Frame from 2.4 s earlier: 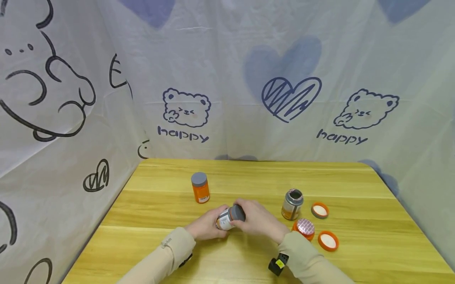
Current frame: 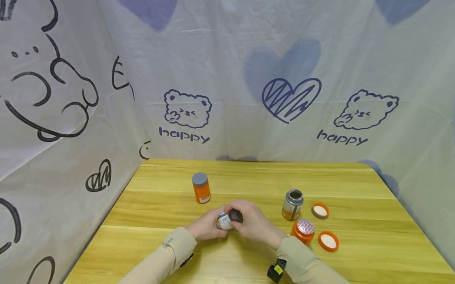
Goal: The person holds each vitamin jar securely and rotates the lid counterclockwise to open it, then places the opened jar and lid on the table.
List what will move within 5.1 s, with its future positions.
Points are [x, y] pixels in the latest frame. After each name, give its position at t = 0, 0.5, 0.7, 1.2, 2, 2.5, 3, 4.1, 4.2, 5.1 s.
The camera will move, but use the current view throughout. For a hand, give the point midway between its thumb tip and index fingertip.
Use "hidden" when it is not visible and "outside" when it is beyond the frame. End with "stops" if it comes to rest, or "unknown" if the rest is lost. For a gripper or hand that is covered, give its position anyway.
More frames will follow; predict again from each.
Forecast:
right hand: [226, 214] [225, 205] [228, 200] [230, 205] [229, 209] [229, 212] [227, 210] [232, 205] [232, 206] [232, 211]

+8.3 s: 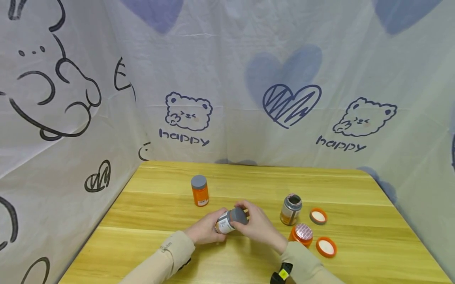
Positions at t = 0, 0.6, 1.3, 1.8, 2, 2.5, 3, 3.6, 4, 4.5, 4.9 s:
silver vitamin jar: [225, 223] [224, 224] [221, 208] [221, 197] [221, 195] [224, 198] [226, 199] [227, 202] stops
gray lid with orange inner rim: [239, 215] [238, 216] [248, 201] [247, 203] [248, 206] [249, 210] stops
left hand: [228, 224] [228, 224] [227, 208] [226, 194] [227, 193] [229, 194] [230, 195] [228, 199] [228, 202] stops
right hand: [230, 211] [231, 212] [240, 196] [242, 199] [244, 201] [246, 204] [247, 205] stops

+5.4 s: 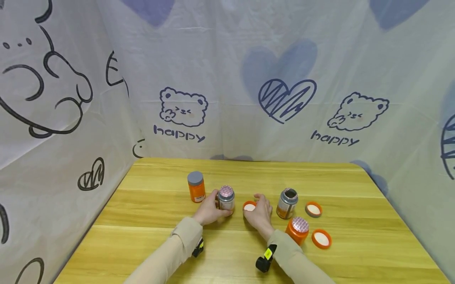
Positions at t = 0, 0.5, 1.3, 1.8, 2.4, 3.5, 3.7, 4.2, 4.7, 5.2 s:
orange vitamin jar: [197, 189] [197, 189] [197, 189] [197, 189] [197, 189] [198, 190] [198, 189] [198, 188] [194, 188] [188, 199]
gray lid of orange jar: [195, 177] [195, 177] [195, 177] [195, 177] [195, 177] [196, 179] [195, 178] [195, 178] [192, 178] [187, 187]
left hand: [227, 200] [226, 201] [215, 183] [193, 163] [191, 175] [201, 183] [202, 184] [202, 183] [199, 183] [195, 193]
right hand: [247, 200] [248, 200] [241, 186] [234, 180] [224, 188] [221, 195] [221, 195] [222, 195] [222, 196] [223, 199]

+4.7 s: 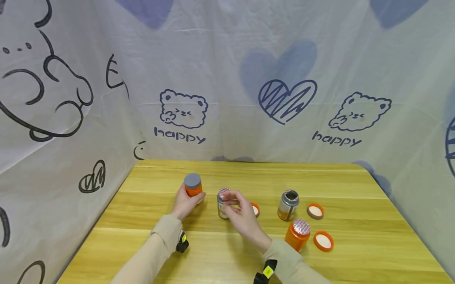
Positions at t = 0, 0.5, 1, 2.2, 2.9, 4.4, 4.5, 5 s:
orange vitamin jar: [194, 190] [188, 201] [197, 218] [223, 243] [222, 244] [218, 241] [219, 241] [221, 242]
gray lid of orange jar: [193, 180] [187, 189] [204, 208] [235, 229] [233, 231] [228, 232] [229, 232] [233, 234]
left hand: [200, 185] [195, 195] [205, 213] [228, 237] [227, 238] [229, 233] stops
right hand: [222, 198] [223, 200] [225, 202] [226, 221] [227, 225] stops

